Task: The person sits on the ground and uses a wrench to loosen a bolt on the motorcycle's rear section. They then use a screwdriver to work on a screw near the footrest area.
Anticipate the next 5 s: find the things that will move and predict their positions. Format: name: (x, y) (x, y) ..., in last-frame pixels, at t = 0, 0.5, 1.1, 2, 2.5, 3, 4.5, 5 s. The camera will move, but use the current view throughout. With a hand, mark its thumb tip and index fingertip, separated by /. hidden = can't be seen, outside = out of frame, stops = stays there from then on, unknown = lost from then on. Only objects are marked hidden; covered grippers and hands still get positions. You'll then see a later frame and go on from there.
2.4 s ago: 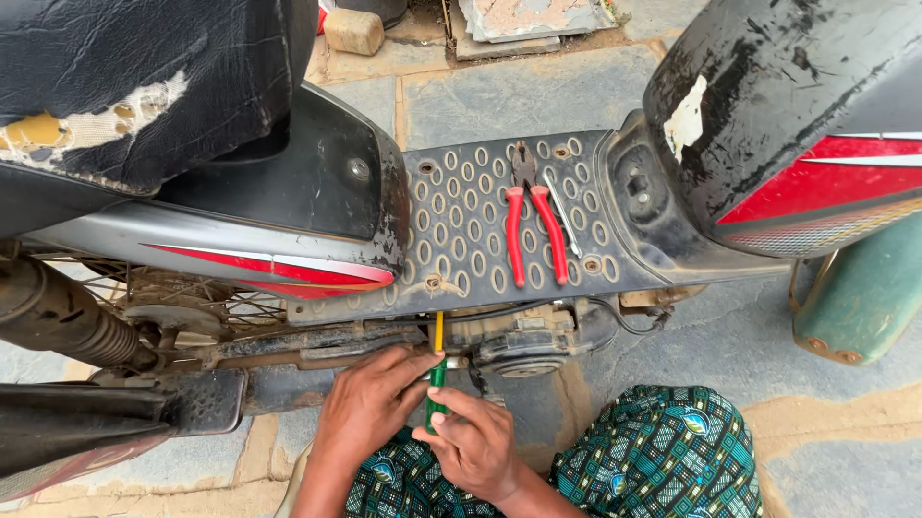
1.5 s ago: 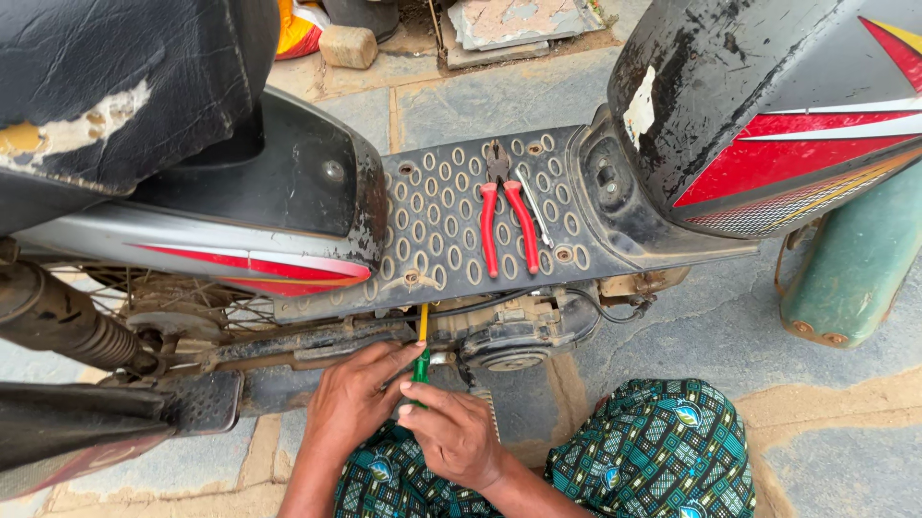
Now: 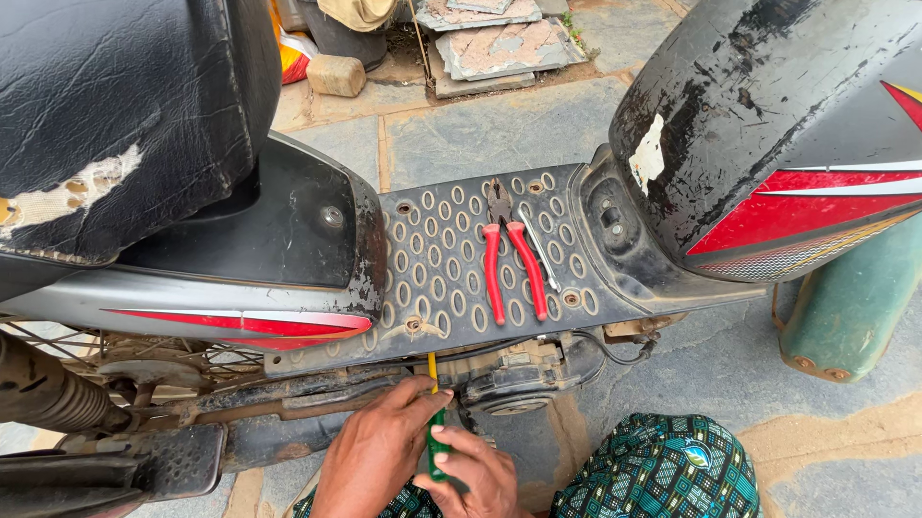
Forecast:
left hand: (424, 431)/(447, 392) (419, 436)/(445, 385) (412, 435)/(438, 381) (409, 435)/(430, 381) (417, 436)/(444, 395) (414, 436)/(441, 387) (424, 435)/(444, 398) (429, 436)/(442, 398)
right hand: (420, 483)/(446, 458) (422, 482)/(443, 465) (413, 490)/(428, 470) (412, 495)/(423, 469) (414, 499)/(436, 469) (418, 479)/(447, 459) (453, 502)/(463, 483) (452, 488)/(470, 475)

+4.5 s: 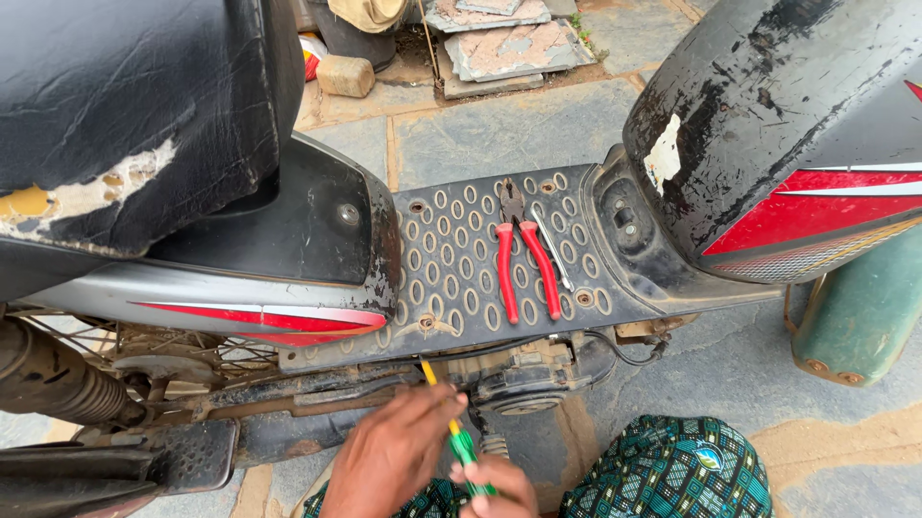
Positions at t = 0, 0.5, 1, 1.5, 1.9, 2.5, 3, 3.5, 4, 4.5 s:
screwdriver with green handle and yellow shaft: (455, 429) (457, 429) (470, 424) (477, 435) (483, 433) (480, 435) (473, 440) (477, 435) (476, 434) (471, 441)
left hand: (436, 433)/(457, 396) (441, 434)/(455, 396) (441, 426)/(464, 388) (464, 444)/(480, 407) (460, 448)/(491, 400) (463, 448)/(485, 411) (464, 446)/(470, 424) (461, 449)/(481, 408) (453, 451)/(475, 426) (468, 451)/(473, 424)
right hand: (463, 501)/(474, 482) (462, 487)/(481, 474) (488, 479)/(497, 464) (490, 491)/(496, 458) (510, 494)/(523, 452) (501, 494)/(514, 454) (476, 490)/(490, 462) (499, 485)/(508, 455) (488, 491)/(510, 455) (490, 485)/(508, 464)

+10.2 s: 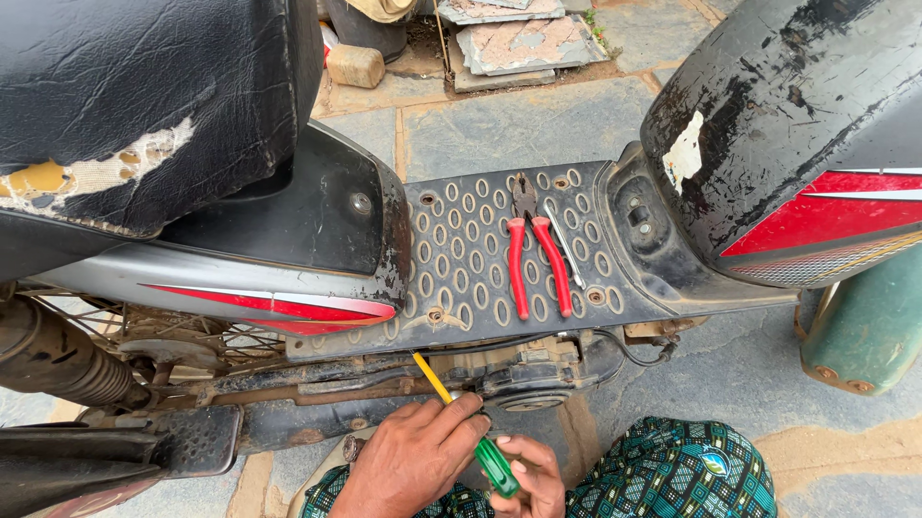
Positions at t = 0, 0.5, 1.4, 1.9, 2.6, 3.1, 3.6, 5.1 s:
left hand: (467, 448)/(473, 428) (461, 450)/(477, 427) (459, 446)/(472, 427) (466, 455)/(484, 427) (469, 469)/(489, 435) (459, 464)/(487, 430) (459, 450)/(484, 418) (464, 447)/(487, 415)
right hand: (505, 479)/(519, 456) (516, 489)/(516, 460) (487, 487)/(509, 455) (493, 477)/(511, 455) (490, 487)/(510, 476) (486, 483)/(506, 471) (486, 483)/(517, 452) (502, 492)/(519, 464)

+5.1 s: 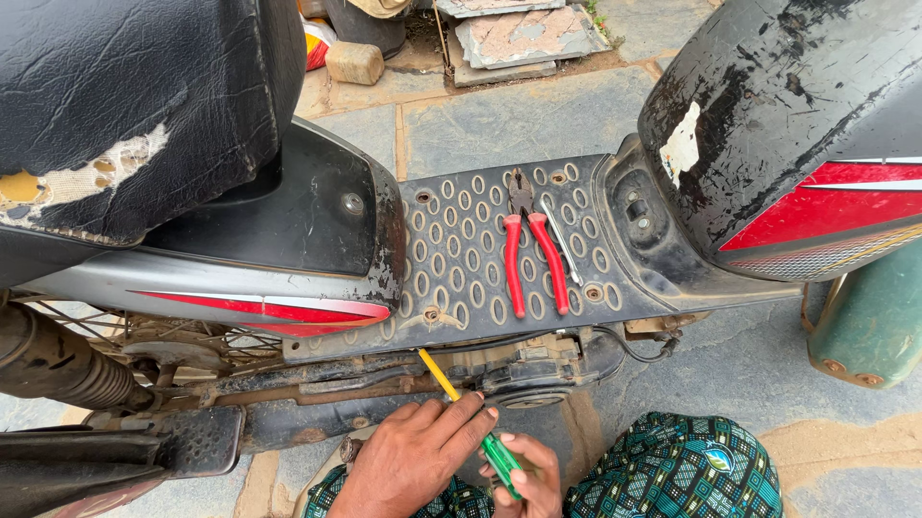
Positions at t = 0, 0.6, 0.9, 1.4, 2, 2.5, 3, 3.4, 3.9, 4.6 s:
screwdriver with green handle and yellow shaft: (483, 433) (484, 438) (486, 438) (466, 449) (472, 443) (469, 441) (480, 441) (473, 445) (475, 431) (479, 436)
right hand: (500, 492)/(518, 463) (486, 495)/(517, 469) (501, 486)/(522, 466) (469, 510)/(499, 484) (474, 494)/(495, 481) (472, 495)/(501, 477) (484, 492)/(496, 473) (483, 499)/(500, 469) (489, 495)/(498, 482) (487, 487)/(518, 463)

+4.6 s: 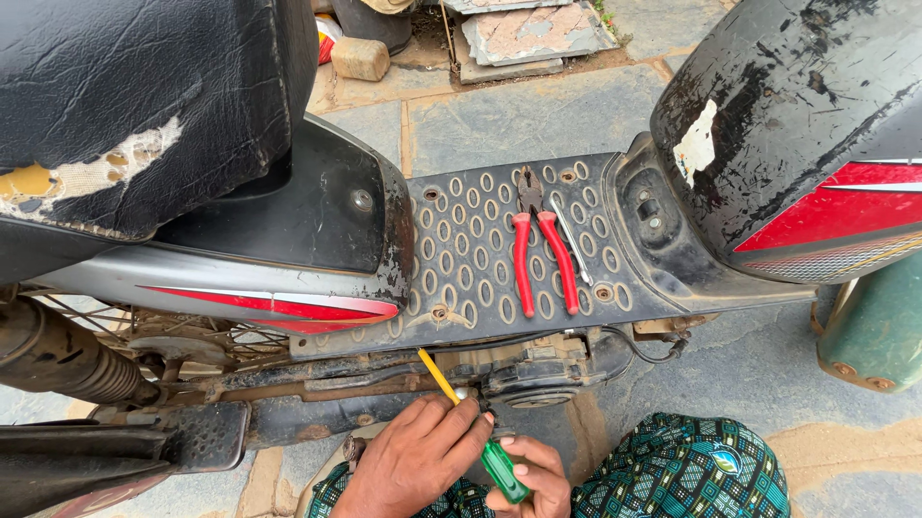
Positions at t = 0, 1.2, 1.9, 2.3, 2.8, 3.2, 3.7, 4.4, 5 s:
screwdriver with green handle and yellow shaft: (483, 436) (476, 441) (478, 439) (477, 440) (479, 438) (480, 438) (478, 439) (470, 448) (467, 454)
right hand: (490, 486)/(521, 463) (480, 489)/(509, 466) (484, 494)/(513, 472) (482, 486)/(497, 471) (496, 492)/(514, 481) (493, 486)/(517, 465) (486, 490)/(514, 465) (476, 507)/(504, 478) (482, 507)/(486, 473)

